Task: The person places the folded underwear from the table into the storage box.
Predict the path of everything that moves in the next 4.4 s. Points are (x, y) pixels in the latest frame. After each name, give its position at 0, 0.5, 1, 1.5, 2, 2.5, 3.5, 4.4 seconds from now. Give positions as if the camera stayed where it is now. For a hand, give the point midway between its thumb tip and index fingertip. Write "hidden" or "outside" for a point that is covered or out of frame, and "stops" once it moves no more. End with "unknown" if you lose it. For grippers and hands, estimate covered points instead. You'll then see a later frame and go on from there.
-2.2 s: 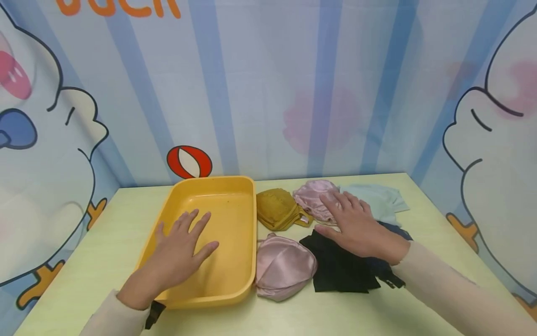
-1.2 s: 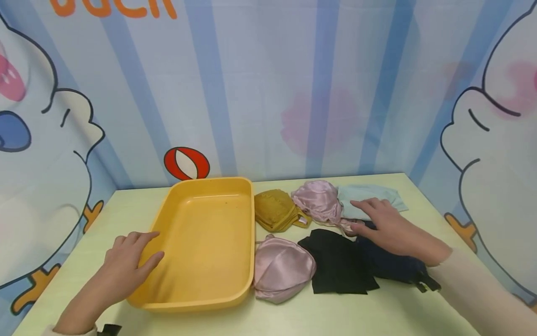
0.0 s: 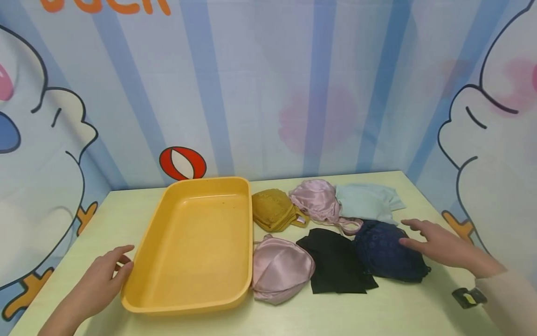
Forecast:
navy lace bra: (388, 250) (388, 250) (389, 249) (388, 246) (387, 241) (389, 230) (358, 190) (260, 185)
right hand: (387, 228) (390, 236) (390, 234) (390, 233) (392, 231) (391, 229) (371, 196) (284, 192)

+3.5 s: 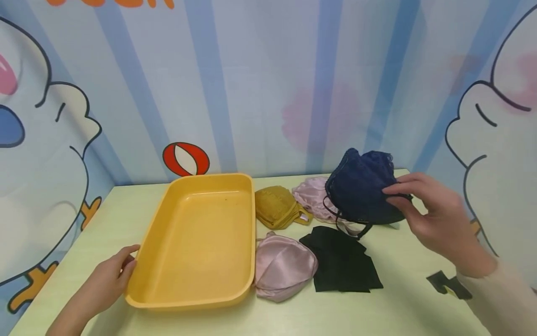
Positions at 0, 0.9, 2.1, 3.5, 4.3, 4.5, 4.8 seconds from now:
navy lace bra: (365, 189) (267, 182) (199, 267) (195, 271) stops
left hand: (149, 249) (152, 246) (155, 236) stops
right hand: (377, 195) (288, 190) (209, 256) (246, 237) (297, 218) (302, 217) (314, 216)

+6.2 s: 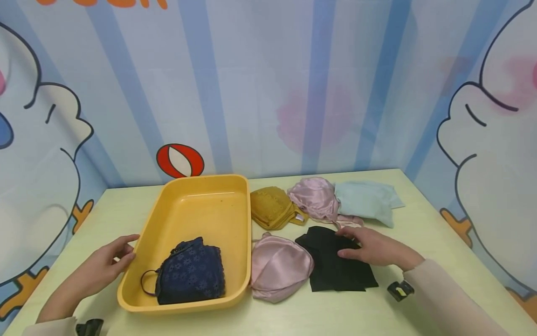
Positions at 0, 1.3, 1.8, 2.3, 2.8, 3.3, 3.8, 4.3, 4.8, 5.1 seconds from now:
black folded underwear: (335, 259) (333, 260) (334, 253) (334, 233) (329, 214) (311, 206) (257, 213) (202, 227) (184, 250) (180, 265)
right hand: (331, 238) (327, 243) (328, 233) (334, 221) (333, 208) (320, 205) (269, 209) (218, 220) (198, 239) (191, 248)

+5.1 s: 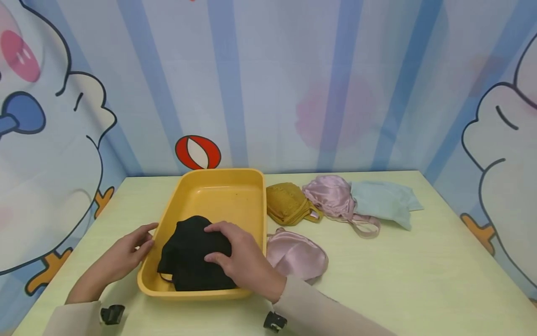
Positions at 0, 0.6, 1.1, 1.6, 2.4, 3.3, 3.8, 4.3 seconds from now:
black folded underwear: (197, 255) (198, 259) (209, 262) stops
right hand: (209, 239) (211, 250) (229, 239) (259, 225) (289, 222) (295, 235) (293, 242) (293, 245)

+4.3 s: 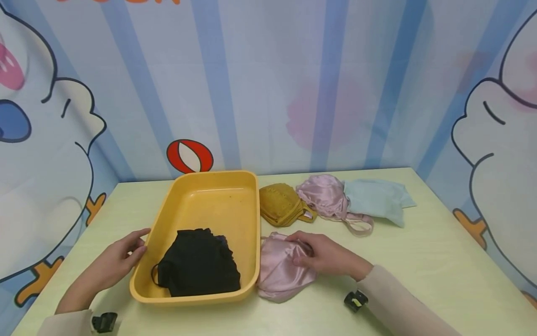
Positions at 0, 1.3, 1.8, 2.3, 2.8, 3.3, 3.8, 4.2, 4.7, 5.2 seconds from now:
smooth pink satin bra: (285, 267) (295, 228) (288, 218) (257, 217) (221, 225) (189, 244) (191, 262) stops
right hand: (287, 246) (305, 224) (302, 216) (276, 215) (237, 218) (202, 235) (205, 248) (222, 239) (255, 211) (272, 203)

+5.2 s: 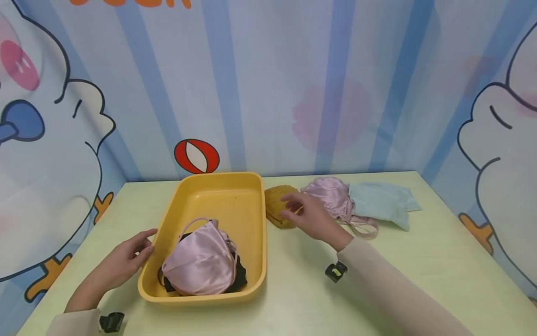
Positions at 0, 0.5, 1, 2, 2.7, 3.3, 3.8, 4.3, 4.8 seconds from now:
light blue folded underwear: (383, 203) (383, 203) (383, 203) (383, 203) (383, 203) (378, 198) (381, 181) (361, 170) (327, 169)
right hand: (278, 204) (293, 197) (315, 191) (380, 188) (379, 194) (380, 188) (385, 172) (365, 163) (336, 164)

